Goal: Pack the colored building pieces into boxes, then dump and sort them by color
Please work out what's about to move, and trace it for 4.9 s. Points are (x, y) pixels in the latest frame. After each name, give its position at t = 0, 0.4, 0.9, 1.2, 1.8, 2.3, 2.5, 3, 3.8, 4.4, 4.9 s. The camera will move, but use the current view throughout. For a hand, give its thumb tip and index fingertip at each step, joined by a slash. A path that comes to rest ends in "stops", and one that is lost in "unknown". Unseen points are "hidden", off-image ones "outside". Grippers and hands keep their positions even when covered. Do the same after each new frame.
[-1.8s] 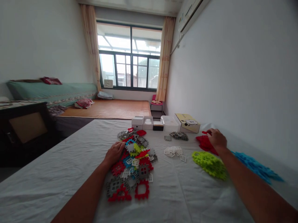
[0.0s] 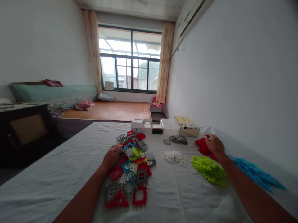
gray square window tile: (142, 177) (142, 177) (146, 170) (148, 166) (152, 160) (168, 141) (167, 141) (169, 139) stops
red square frame tile: (139, 196) (139, 196) (140, 196) (140, 177) stops
right hand: (203, 137)/(202, 137) (145, 174)/(145, 160) (139, 201)/(135, 186) (144, 175)/(142, 163) (154, 160)/(151, 158) (171, 136)/(170, 136) (169, 138)/(167, 137) (153, 152)/(150, 147) (152, 155)/(151, 149) (163, 141)/(162, 138) (149, 153)/(149, 157)

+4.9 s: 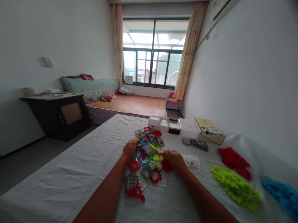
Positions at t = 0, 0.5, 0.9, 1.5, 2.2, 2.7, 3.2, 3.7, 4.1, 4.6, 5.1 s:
red tile with white insert: (165, 155) (176, 148) (252, 156) (225, 151) hidden hidden hidden hidden hidden hidden hidden
solid red gear tile: (166, 165) (166, 165) (166, 165) (166, 165) (166, 160) (236, 156) hidden hidden hidden hidden hidden
lime green toothed tile: hidden hidden hidden hidden hidden hidden (157, 157) (185, 155) (237, 180) hidden hidden
right hand: (165, 152)/(164, 156) (180, 147)/(178, 151) (253, 156)/(253, 156) (228, 151)/(226, 148) (169, 162)/(165, 160) (241, 150)/(241, 151) (158, 161)/(156, 155) (187, 156)/(183, 154) (240, 190)/(235, 183) (172, 171)/(167, 165) (162, 150)/(160, 148)

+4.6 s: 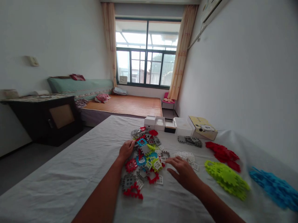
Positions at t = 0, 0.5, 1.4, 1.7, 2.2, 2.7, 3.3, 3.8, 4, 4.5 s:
solid lime green tile: (151, 147) (154, 148) (223, 186) stops
red triangle tile: hidden hidden hidden hidden hidden (164, 164) (220, 165) (230, 177) stops
right hand: (169, 168)/(164, 163) (159, 148)/(156, 147) (180, 170)/(174, 162) (162, 168)/(156, 157) (163, 163)/(160, 157) (168, 166)/(165, 158) (217, 168)/(218, 163) (166, 170)/(162, 161) (155, 170)/(152, 162) (177, 152)/(174, 152)

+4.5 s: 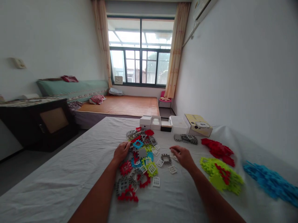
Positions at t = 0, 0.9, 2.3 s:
gray square frame tile: (166, 159) (170, 149) hidden
small white window insert: (173, 170) (173, 170) (176, 151)
right hand: (172, 151)/(169, 151) (169, 153)/(170, 146) (176, 155)/(177, 156)

